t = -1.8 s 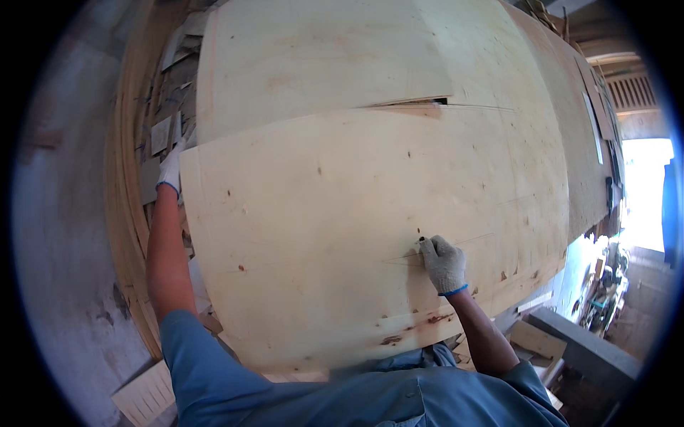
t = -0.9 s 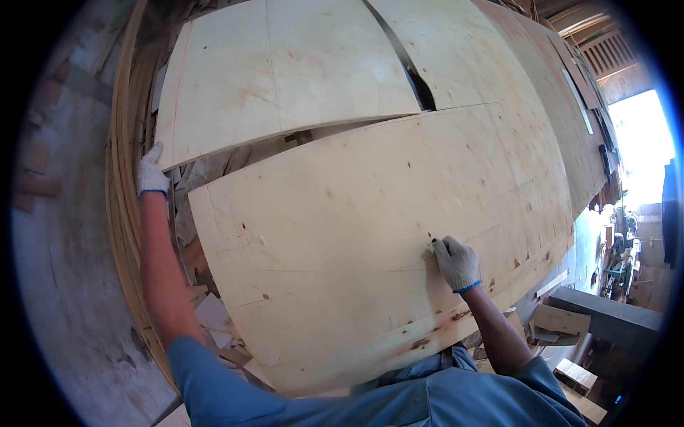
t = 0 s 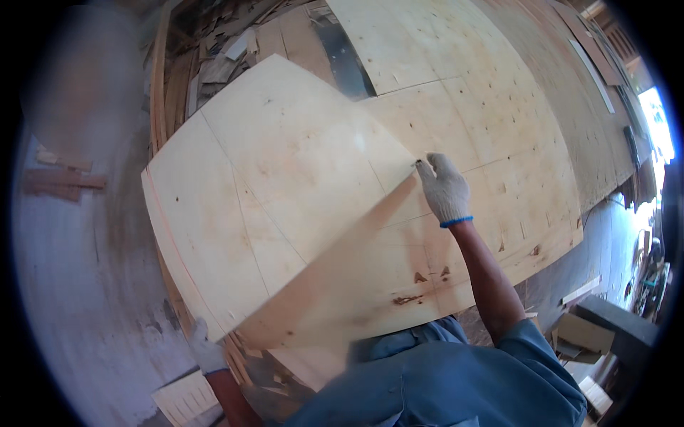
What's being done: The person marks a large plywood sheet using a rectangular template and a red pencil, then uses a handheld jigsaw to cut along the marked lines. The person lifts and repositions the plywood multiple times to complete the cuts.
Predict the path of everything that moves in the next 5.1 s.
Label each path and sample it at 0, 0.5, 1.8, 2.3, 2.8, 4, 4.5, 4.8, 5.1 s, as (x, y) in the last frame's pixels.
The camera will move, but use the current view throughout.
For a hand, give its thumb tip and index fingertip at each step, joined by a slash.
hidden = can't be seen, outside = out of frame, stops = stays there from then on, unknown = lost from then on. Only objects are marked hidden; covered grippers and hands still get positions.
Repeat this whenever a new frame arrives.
small rectangular plywood panel: (267, 187) (328, 261) (589, 189) (618, 132) (606, 111) stops
large L-shaped plywood sheet: (438, 133) (438, 133) (438, 133) (438, 133) (438, 133) (439, 141) (440, 150) stops
left hand: (199, 320)/(203, 311) (285, 380)/(286, 372) (519, 282)/(513, 275) (594, 195)/(586, 188) (458, 304)/(463, 298) (357, 302)/(361, 289) (366, 304)/(366, 295) (369, 308)/(369, 298) (369, 311)/(370, 301)
right hand: (422, 164)/(430, 161) (420, 180)/(425, 179) (618, 230)/(618, 225) (639, 200)/(639, 196) (576, 210)/(565, 217) (570, 207)/(563, 220) (573, 205)/(565, 219) (572, 206)/(564, 219) (570, 213)/(566, 230)

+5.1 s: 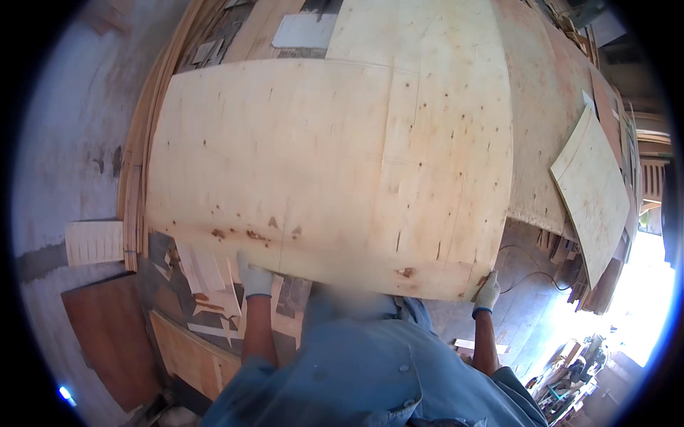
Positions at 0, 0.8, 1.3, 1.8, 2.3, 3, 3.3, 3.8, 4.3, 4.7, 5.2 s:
large L-shaped plywood sheet: (372, 128) (382, 173) (389, 170) (382, 170) (366, 196) (379, 193) (363, 199) (361, 199) (358, 202) (361, 195) (368, 195)
left hand: (246, 257)/(254, 248) (248, 260)/(255, 252) (354, 316)/(364, 308) (359, 321)/(366, 311) (310, 336)/(318, 327) (376, 329)/(380, 319) (353, 330)/(359, 313) (353, 322)/(361, 305) (354, 324)/(363, 308) (340, 322)/(348, 307) (324, 313)/(329, 299)
right hand: (495, 269)/(483, 282) (461, 302)/(455, 310) (489, 250)/(475, 252) (499, 213)/(489, 224) (493, 211)/(480, 206) (469, 247)/(462, 240) (470, 272)/(466, 272) (551, 158)/(555, 159) (545, 123)/(545, 129) (571, 120)/(560, 123) (628, 184)/(624, 177)

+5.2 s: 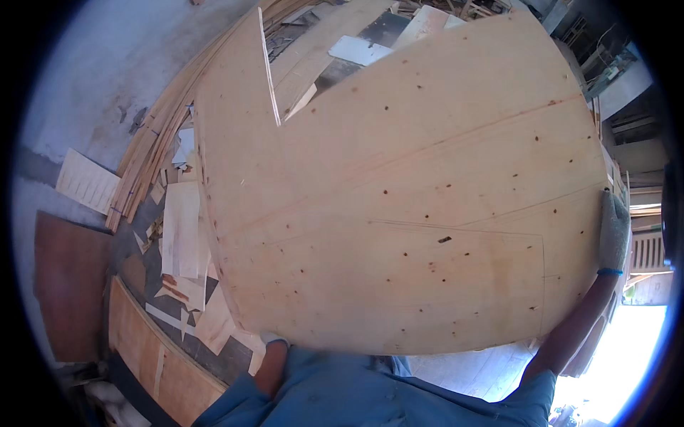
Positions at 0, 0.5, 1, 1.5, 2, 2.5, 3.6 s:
large L-shaped plywood sheet: (331, 203) (322, 170) (364, 93) (381, 149) (372, 155) (314, 146) (302, 137)
left hand: (261, 320)/(271, 309) (246, 286)/(257, 279) (230, 198)/(243, 197) (275, 112)/(286, 113) (308, 224)/(318, 225) (234, 196)/(246, 197) (186, 264)/(196, 269)
right hand: (607, 195)/(603, 195) (626, 217)/(611, 228) (601, 189)/(600, 199) (526, 285)/(515, 291) (485, 332)/(471, 339) (346, 338)/(342, 334) (390, 304)/(382, 312)

